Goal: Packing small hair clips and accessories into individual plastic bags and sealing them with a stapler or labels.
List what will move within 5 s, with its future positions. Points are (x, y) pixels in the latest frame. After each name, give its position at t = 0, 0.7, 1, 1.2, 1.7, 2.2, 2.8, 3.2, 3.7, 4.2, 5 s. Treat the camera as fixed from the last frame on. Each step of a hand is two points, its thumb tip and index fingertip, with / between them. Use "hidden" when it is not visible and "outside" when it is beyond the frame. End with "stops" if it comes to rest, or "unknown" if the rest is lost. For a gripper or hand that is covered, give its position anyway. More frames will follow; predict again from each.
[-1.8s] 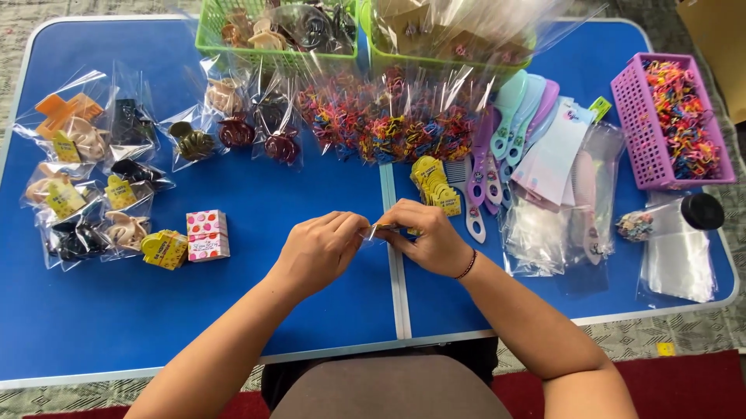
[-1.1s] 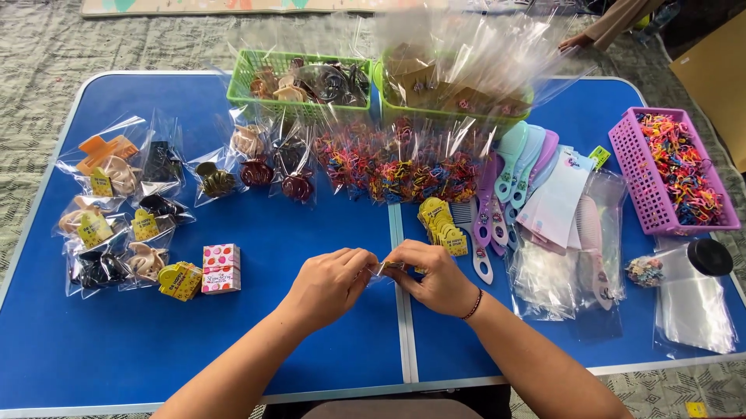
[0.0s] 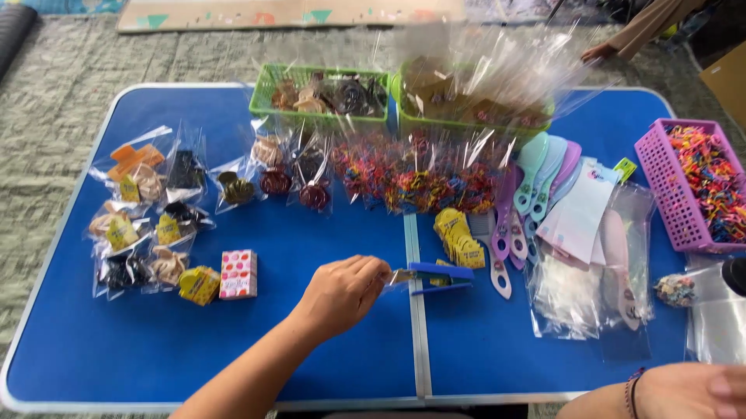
amber hair clip in clear bag with yellow tag: (394, 279) (393, 283) (394, 282) (396, 283) (396, 282) (399, 286) (389, 290) (398, 256) (240, 203) (196, 224) (217, 233)
blue stapler: (441, 277) (429, 280) (427, 279) (427, 279) (421, 280) (426, 287) (431, 283) stops
left hand: (385, 277)/(385, 278) (383, 284)/(383, 285) (382, 285)/(384, 284) (383, 285)/(384, 283) (384, 286)/(383, 285) (390, 287)/(390, 287) (393, 294)/(398, 280) (394, 279)/(391, 251) (243, 220)/(208, 193) (183, 225)/(144, 199) (411, 303)/(418, 270)
right hand: outside/(719, 407) (427, 266)/(422, 251) (428, 262)/(422, 246) (422, 269)/(416, 251) (406, 291)/(404, 272) (407, 289)/(403, 284) (410, 289)/(408, 289) (442, 246)/(433, 238) (454, 248)/(453, 240) (463, 256)/(468, 231) (465, 249)/(459, 223)

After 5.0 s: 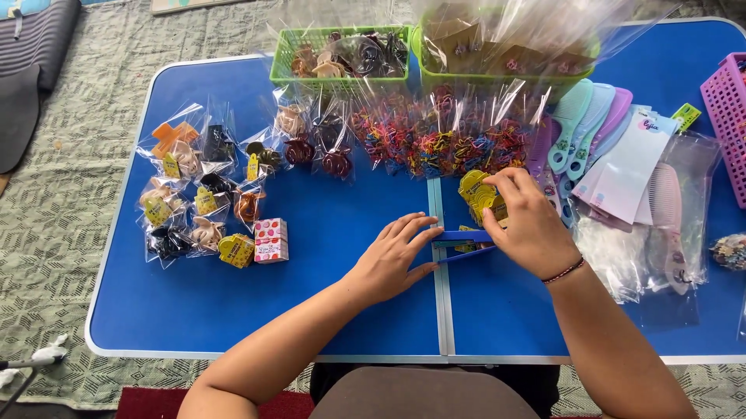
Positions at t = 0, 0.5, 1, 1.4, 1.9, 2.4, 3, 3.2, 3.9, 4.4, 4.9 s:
left hand: (434, 264)/(441, 232) (424, 266)/(432, 230) (425, 265)/(433, 230) (424, 266)/(431, 232) (429, 270)/(432, 234) (428, 271)/(432, 235) (434, 265)/(433, 226) (432, 262)/(429, 222) (422, 266)/(423, 233) (417, 262)/(418, 239) (413, 249)/(414, 236)
right hand: (490, 209)/(484, 183) (481, 215)/(478, 185) (475, 216)/(472, 186) (474, 216)/(472, 185) (477, 207)/(477, 187) (479, 213)/(481, 189) (588, 170)/(607, 163) (553, 174)/(566, 164) (490, 205)/(490, 190) (499, 205)/(501, 190) (579, 197)/(596, 184)

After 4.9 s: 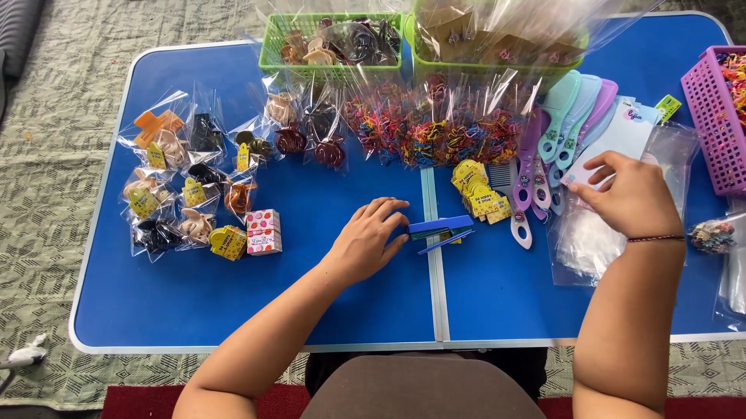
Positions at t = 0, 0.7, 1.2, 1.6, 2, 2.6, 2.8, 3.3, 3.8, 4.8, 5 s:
empty clear plastic bag: hidden hidden hidden hidden hidden hidden hidden hidden (590, 236) (585, 240) (572, 237)
pale blue and pink backing card: (614, 142) (614, 142) (614, 142) (614, 142) (614, 142) (614, 142) (608, 170) (602, 213) stops
left hand: (408, 238)/(409, 225) (397, 232)/(409, 226) (401, 227)/(414, 214) (395, 235)/(409, 216) (401, 225)/(412, 209) (405, 226)/(413, 207) (405, 227)/(413, 209) (406, 231)/(415, 211) (405, 229)/(413, 209) (399, 252)/(404, 224) (415, 240)/(416, 221)
right hand: (569, 185)/(584, 172) (455, 204)/(448, 162) (297, 311)/(273, 304) (580, 168)/(595, 151) (585, 173)/(634, 158) (582, 160)/(607, 146) (577, 162)/(600, 148) (529, 186)/(536, 168) (601, 202)/(615, 205) (593, 213)/(607, 230) (550, 203)/(569, 213)

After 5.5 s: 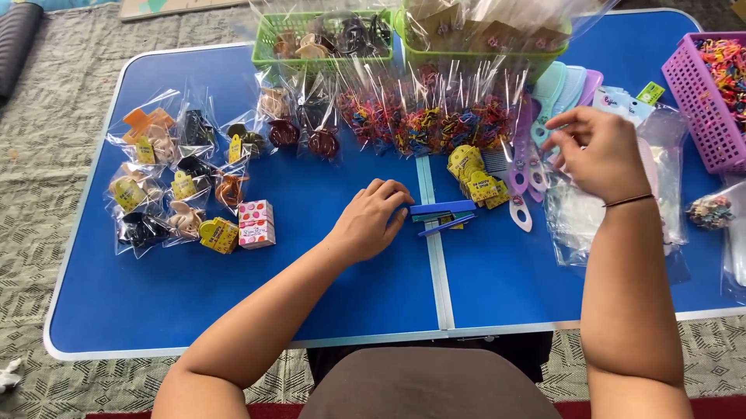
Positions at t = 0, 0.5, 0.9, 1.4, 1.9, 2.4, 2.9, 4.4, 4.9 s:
dark red hair clip in clear bag: (323, 140) (323, 140) (323, 140) (323, 140) (323, 140) (340, 163) (415, 211) stops
empty clear plastic bag: (548, 180) (417, 213) (438, 212) (503, 203) hidden hidden hidden hidden hidden
left hand: (404, 211)/(409, 207) (409, 192)/(410, 192) (426, 215)/(420, 214) (420, 221)/(421, 202) (341, 157)/(303, 117) (358, 175)/(304, 122) (419, 206)/(411, 173) (394, 185)/(388, 172) (388, 178)/(400, 162)
right hand: (558, 138)/(548, 129) (427, 206)/(428, 207) (450, 173)/(453, 179) (526, 165)/(522, 165) (597, 135)/(615, 119) (482, 159)/(478, 148) (423, 184)/(419, 181) (439, 180)/(440, 171) (437, 179)/(425, 172)

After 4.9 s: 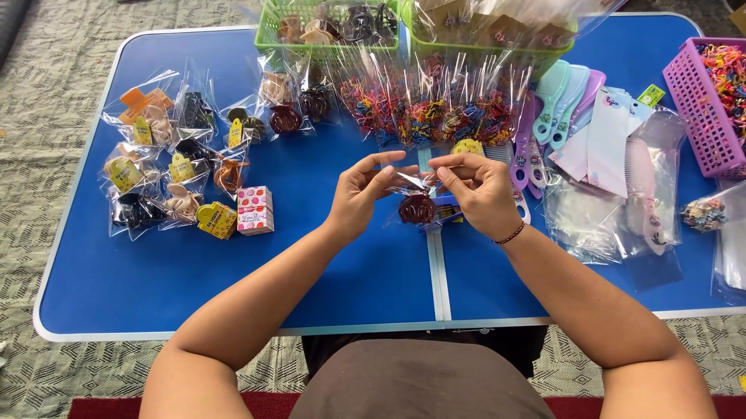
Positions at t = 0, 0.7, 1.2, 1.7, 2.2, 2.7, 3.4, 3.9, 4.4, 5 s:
dark red hair clip in clear bag: (417, 204) (418, 205) (418, 204) (415, 200) (408, 199) (401, 207) (415, 236) (391, 197) stops
left hand: (392, 167)/(404, 151) (390, 163)/(406, 160) (383, 166)/(401, 176) (406, 179)/(404, 148) (412, 181)/(412, 173) (418, 185)/(414, 182) (437, 221)/(431, 217) (403, 170)/(401, 173) (408, 175)/(405, 180) (411, 174)/(407, 179)
right hand: (441, 169)/(429, 162) (441, 171)/(429, 166) (445, 171)/(432, 181) (426, 183)/(425, 166) (425, 180)/(429, 149) (428, 182)/(422, 162) (419, 194)/(419, 194) (475, 150)/(471, 142) (535, 165)/(531, 156) (429, 242)/(433, 199)

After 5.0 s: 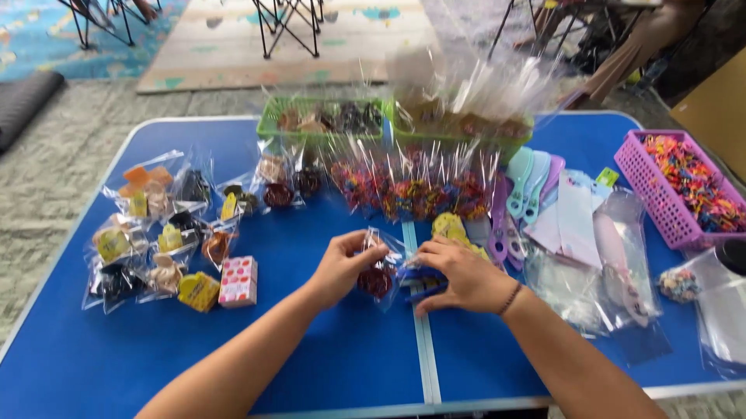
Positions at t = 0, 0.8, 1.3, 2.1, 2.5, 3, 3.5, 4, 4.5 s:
dark red hair clip in clear bag: (377, 274) (377, 272) (386, 297) (388, 298) (390, 300) stops
yellow label tag: (441, 286) (441, 286) (436, 255) (430, 265) (426, 262) (424, 279) (420, 280) stops
left hand: (393, 247)/(390, 252) (389, 245)/(390, 248) (405, 267)/(404, 272) (409, 275)/(407, 280) (408, 277)/(407, 281) (409, 278)/(407, 284) (407, 280)/(405, 285) (401, 264)/(401, 275) (402, 266)/(404, 274)
right hand: (413, 315)/(416, 272) (441, 306)/(452, 272) (435, 271)/(431, 244) (433, 252)/(436, 281) (430, 246)/(427, 273) (422, 256)/(427, 279) (414, 276)/(423, 285) (413, 285)/(422, 292) (412, 287)/(419, 292)

